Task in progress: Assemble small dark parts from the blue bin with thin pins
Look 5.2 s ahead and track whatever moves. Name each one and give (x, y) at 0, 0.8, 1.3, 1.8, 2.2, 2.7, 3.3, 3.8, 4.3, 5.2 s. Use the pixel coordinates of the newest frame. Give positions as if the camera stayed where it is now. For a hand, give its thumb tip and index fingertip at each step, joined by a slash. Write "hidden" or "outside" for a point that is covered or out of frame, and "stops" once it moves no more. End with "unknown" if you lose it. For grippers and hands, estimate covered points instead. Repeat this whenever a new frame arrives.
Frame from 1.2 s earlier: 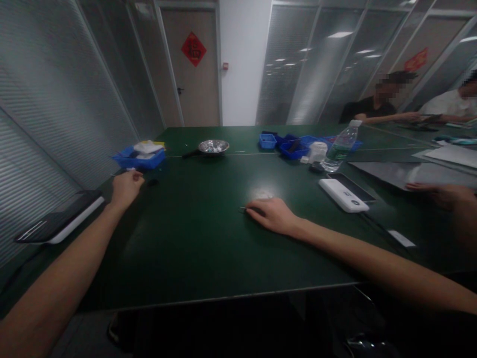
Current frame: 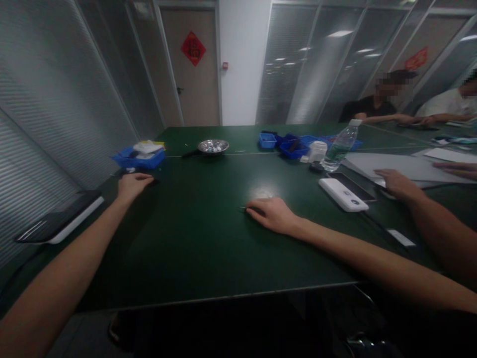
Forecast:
small dark oval part: (153, 183) (153, 183) (153, 183) (153, 183) (153, 183) (153, 183) (153, 183) (207, 199) (231, 215) (231, 215)
left hand: (149, 186)/(145, 185) (152, 187)/(149, 186) (150, 188)/(146, 185) (150, 189)/(151, 189) (156, 191)/(152, 193) (150, 186)/(148, 187) (151, 189)/(148, 189) (205, 208)/(206, 205) (230, 228)/(232, 222) (232, 230)/(233, 225)

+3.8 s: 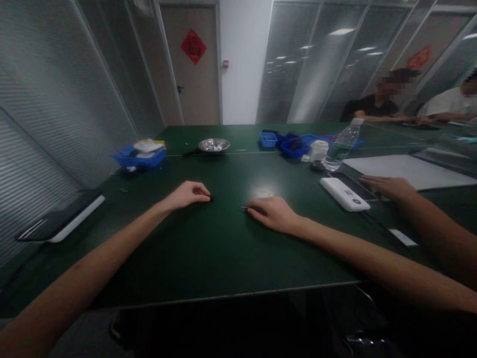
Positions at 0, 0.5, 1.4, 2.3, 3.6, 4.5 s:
small dark oval part: (208, 198) (231, 214) (232, 214) (235, 215) (165, 181) (161, 183)
left hand: (206, 207)/(207, 204) (230, 227)/(233, 221) (233, 229)/(234, 224) (235, 232)/(238, 221) (168, 191)/(166, 187) (143, 188)/(141, 186)
right hand: (248, 219)/(244, 215) (247, 228)/(243, 223) (247, 226)/(243, 224) (245, 224)/(241, 220) (252, 209)/(252, 209) (252, 210)/(251, 209)

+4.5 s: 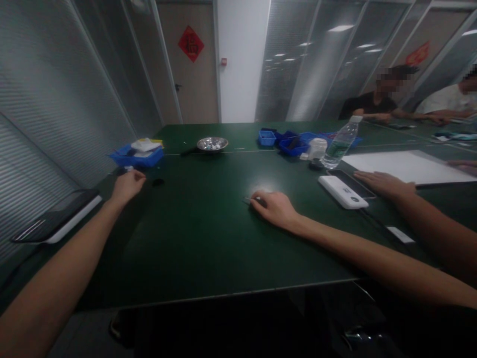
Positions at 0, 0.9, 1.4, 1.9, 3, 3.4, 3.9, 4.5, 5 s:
small dark oval part: (158, 183) (158, 183) (158, 183) (158, 183) (174, 181) (174, 181) (174, 182) (230, 215) (229, 215)
thin metal pin tool: (250, 200) (250, 200) (249, 201) (249, 201) (250, 200) (249, 200) (249, 200) (241, 213) (241, 214)
left hand: (141, 187)/(139, 185) (155, 188)/(153, 186) (155, 190)/(153, 185) unknown
right hand: (250, 208)/(250, 208) (250, 209)/(250, 208) (250, 209)/(251, 209) (250, 209)/(251, 208) (250, 209)/(250, 208) (250, 209)/(250, 208) (250, 210)/(250, 209) (247, 226)/(242, 221) (248, 227)/(243, 222)

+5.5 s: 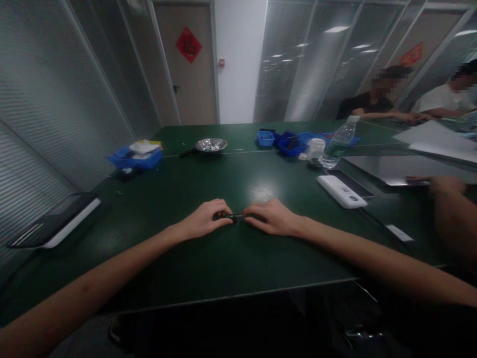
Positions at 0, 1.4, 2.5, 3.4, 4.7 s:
small dark oval part: (229, 216) (232, 214) (160, 184) stops
thin metal pin tool: (239, 216) (240, 218) (243, 206) stops
left hand: (229, 229)/(229, 228) (228, 225)/(231, 221) (161, 195)/(162, 190) (145, 189)/(148, 187) (144, 190)/(143, 188)

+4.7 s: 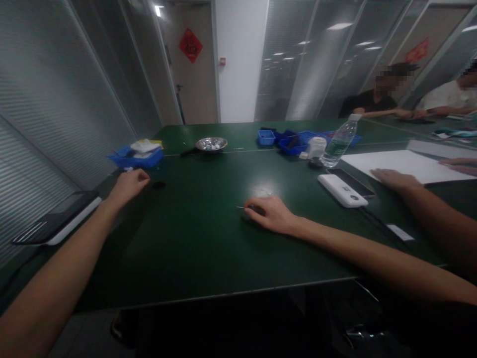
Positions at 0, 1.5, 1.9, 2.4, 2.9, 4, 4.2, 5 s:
small dark oval part: (159, 185) (159, 185) (159, 185) (159, 185) (159, 185) (161, 184) (162, 183) (226, 214)
left hand: (145, 188)/(144, 187) (156, 189)/(156, 188) (158, 193)/(159, 190) (157, 191)/(157, 189) (157, 194)/(158, 197) (161, 192)/(160, 191) (161, 191)/(159, 191) (225, 228)/(228, 223)

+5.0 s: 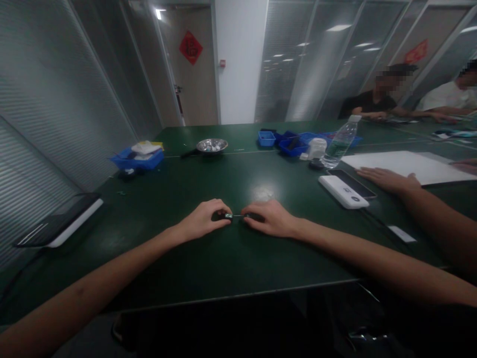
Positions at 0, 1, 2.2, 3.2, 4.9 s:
small dark oval part: (227, 216) (231, 217) (232, 214) (156, 184) (157, 184)
thin metal pin tool: (238, 216) (238, 220) (241, 209) (244, 207) (245, 208)
left hand: (226, 230)/(229, 225) (233, 234)/(237, 225) (233, 233)/(237, 215) (148, 196)/(153, 190) (153, 189)/(152, 187)
right hand: (245, 228)/(239, 224) (243, 232)/(237, 226) (244, 223)/(239, 219) (246, 219)/(244, 215) (246, 220)/(244, 217)

